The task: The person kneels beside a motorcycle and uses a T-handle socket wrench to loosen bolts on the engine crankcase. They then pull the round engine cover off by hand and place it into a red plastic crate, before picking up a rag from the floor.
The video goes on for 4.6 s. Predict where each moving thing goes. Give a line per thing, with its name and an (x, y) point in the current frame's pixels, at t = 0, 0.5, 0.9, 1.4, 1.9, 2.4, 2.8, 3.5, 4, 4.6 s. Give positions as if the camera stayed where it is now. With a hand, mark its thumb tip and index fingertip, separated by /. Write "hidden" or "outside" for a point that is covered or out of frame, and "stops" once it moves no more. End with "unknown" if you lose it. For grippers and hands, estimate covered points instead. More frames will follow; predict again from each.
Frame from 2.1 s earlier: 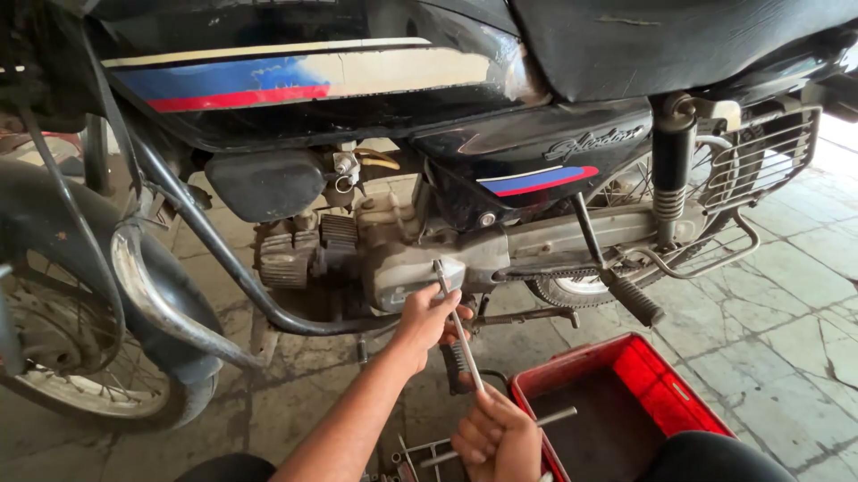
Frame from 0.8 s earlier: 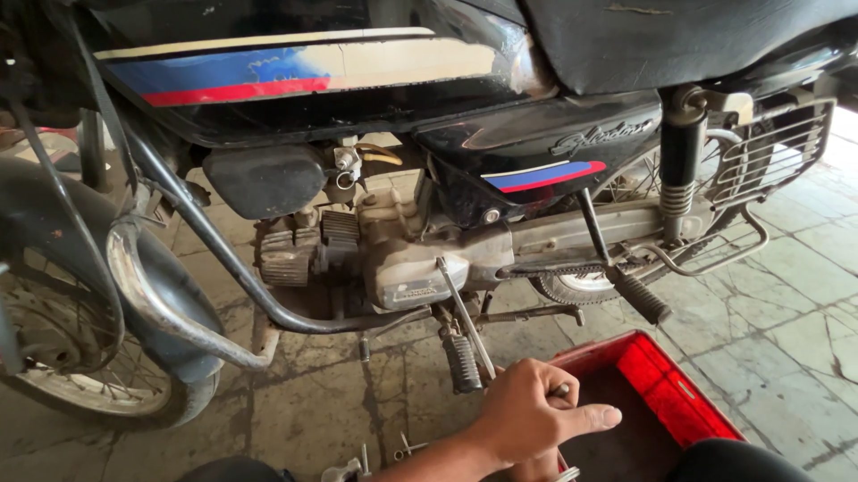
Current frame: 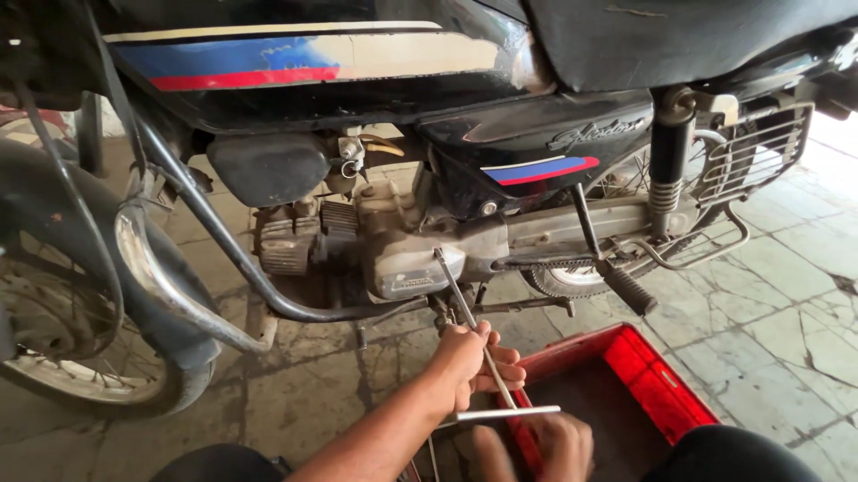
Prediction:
left hand: (483, 323)/(494, 341) (484, 318)/(499, 338) (482, 316)/(496, 335) (479, 317)/(494, 335) (479, 315)/(495, 332) (479, 313)/(495, 330) (477, 311)/(495, 327) (474, 305)/(494, 322) (471, 300)/(491, 315) (463, 298)/(484, 313)
right hand: (492, 422)/(526, 399) (505, 408)/(543, 379) unknown

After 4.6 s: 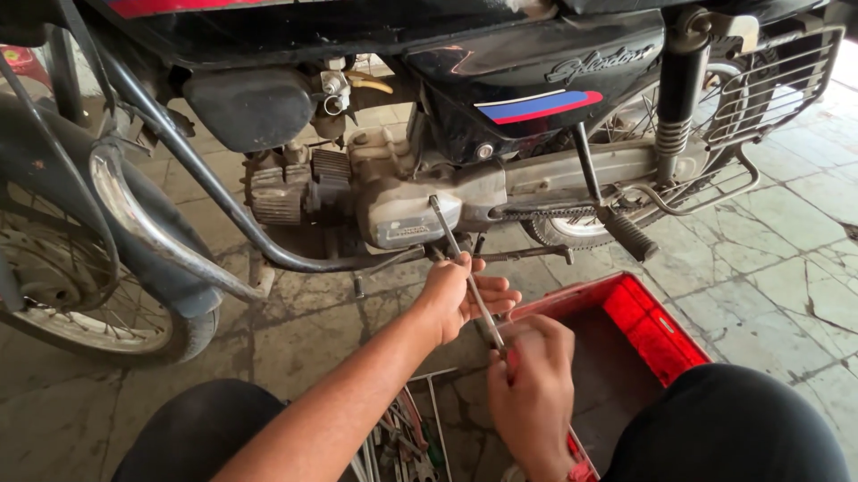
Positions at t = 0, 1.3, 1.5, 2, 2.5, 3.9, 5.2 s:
T-handle socket wrench: (473, 288) (473, 288) (472, 287) (471, 287) (470, 286) (402, 323) (394, 320)
left hand: (461, 251)/(483, 265) (459, 244)/(480, 258) (460, 245)/(481, 258) (459, 242)/(478, 254) (458, 240)/(478, 253) (387, 264)/(370, 251) (389, 263)/(387, 247)
right hand: (488, 356)/(514, 328) (531, 357)/(508, 375) (507, 351)/(494, 364) (515, 368)/(502, 373) (487, 365)/(506, 345) (422, 358)/(399, 372) (403, 344)/(389, 360)

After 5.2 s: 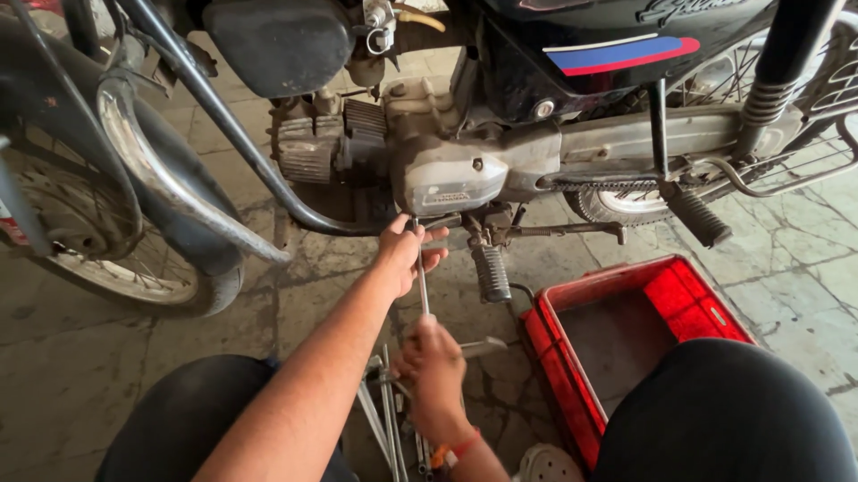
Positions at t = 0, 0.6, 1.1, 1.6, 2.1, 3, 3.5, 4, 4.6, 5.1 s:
T-handle socket wrench: (424, 292) (426, 285) (432, 286) (438, 291) (445, 291) stops
left hand: (420, 229)/(418, 212) (474, 272)/(460, 272) (446, 318)/(440, 363) (445, 279)/(457, 304) (451, 275)/(461, 295) (449, 269)/(458, 288) (448, 266)/(458, 286) (448, 262)/(459, 283) stops
right hand: (433, 319)/(418, 336) (416, 332)/(411, 336) (419, 355)/(431, 346) (446, 342)/(455, 326) (449, 356)/(475, 336) (455, 370)/(461, 352) (467, 371)/(452, 355) (473, 378)/(465, 368) (459, 378)/(461, 367) (461, 373)/(466, 376)

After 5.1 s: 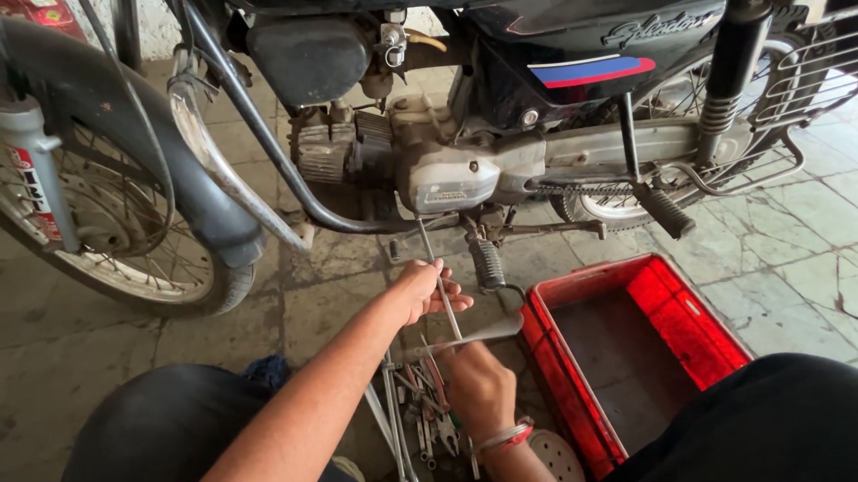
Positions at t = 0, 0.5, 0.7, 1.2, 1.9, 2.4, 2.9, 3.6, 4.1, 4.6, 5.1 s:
T-handle socket wrench: (441, 287) (442, 287) (441, 286) (443, 285) (443, 287) (441, 289) (439, 288) (446, 292) (506, 292) (502, 276) (502, 276)
left hand: (437, 257)/(448, 276) (437, 256)/(449, 275) (436, 255)/(450, 274) (435, 251)/(447, 271) (434, 249)/(447, 267) (438, 249)/(445, 262) (439, 248)/(443, 261) (448, 262)/(455, 264) (503, 261)/(506, 262) (507, 264)/(507, 266) (511, 264)/(510, 271)
right hand: (455, 353)/(459, 355) (449, 344)/(462, 326) (446, 358)/(452, 340) (457, 352)/(454, 345) (465, 338)/(452, 340) (453, 361)/(455, 362) (456, 351)/(472, 329) (453, 360)/(489, 365) (544, 348)/(527, 329) (527, 297)/(514, 300) (527, 297)/(519, 301)

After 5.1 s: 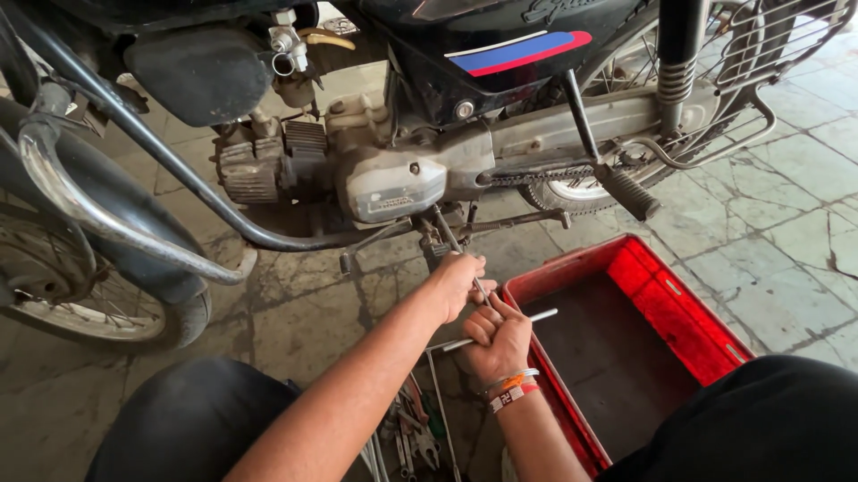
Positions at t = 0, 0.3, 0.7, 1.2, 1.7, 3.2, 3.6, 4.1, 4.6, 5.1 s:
T-handle socket wrench: (471, 272) (473, 269) (472, 270) (475, 268) (490, 278) (499, 281) (504, 278) (505, 262) (483, 272) (468, 262)
left hand: (480, 257)/(482, 263) (477, 259)/(483, 264) (480, 258)/(481, 264) (477, 268)/(487, 277) (491, 281)/(497, 295) (530, 295)/(521, 294) (544, 297)/(531, 293) (495, 252)/(503, 263) (459, 220)/(466, 221) (456, 218)/(461, 224)
right hand: (496, 291)/(487, 297) (497, 290)/(487, 299) (496, 289)/(489, 298) (495, 287)/(491, 300) (506, 295)/(506, 308) (514, 308)/(513, 315) (511, 306)/(502, 297) (532, 283)/(520, 299) (513, 296)/(506, 323) (498, 294)/(487, 312)

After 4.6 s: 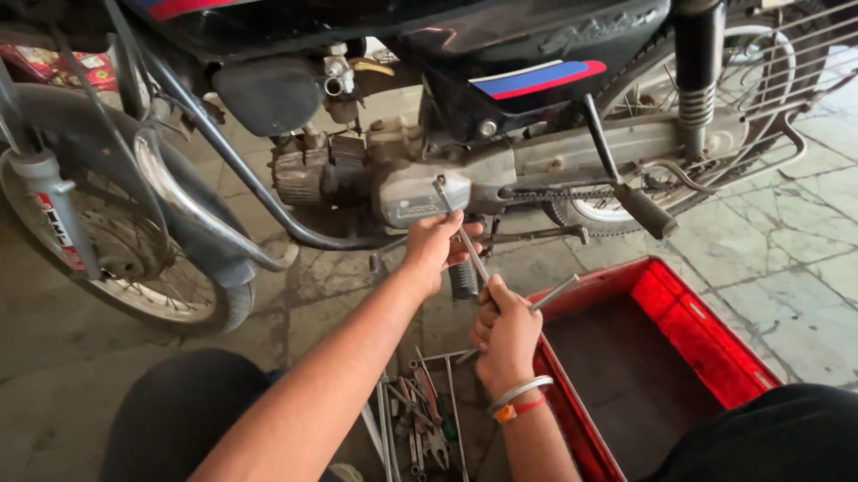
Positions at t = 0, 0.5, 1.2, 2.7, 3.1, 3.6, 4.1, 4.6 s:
T-handle socket wrench: (476, 258) (464, 251) (480, 252) (470, 252) (447, 294) (408, 297) (416, 293) (414, 289)
left hand: (460, 213)/(467, 217) (458, 212)/(464, 219) (480, 228)/(488, 246) (472, 215)/(482, 231) (443, 249)/(453, 259) (416, 270)/(420, 274) (414, 245)/(396, 227) (410, 246)/(400, 230)
right hand: (498, 278)/(489, 301) (487, 279)/(475, 294) (487, 346)/(500, 311) (474, 355)/(506, 310) (465, 376)/(471, 365) (415, 335)/(404, 341) (427, 329)/(414, 330) (395, 337)/(408, 325)

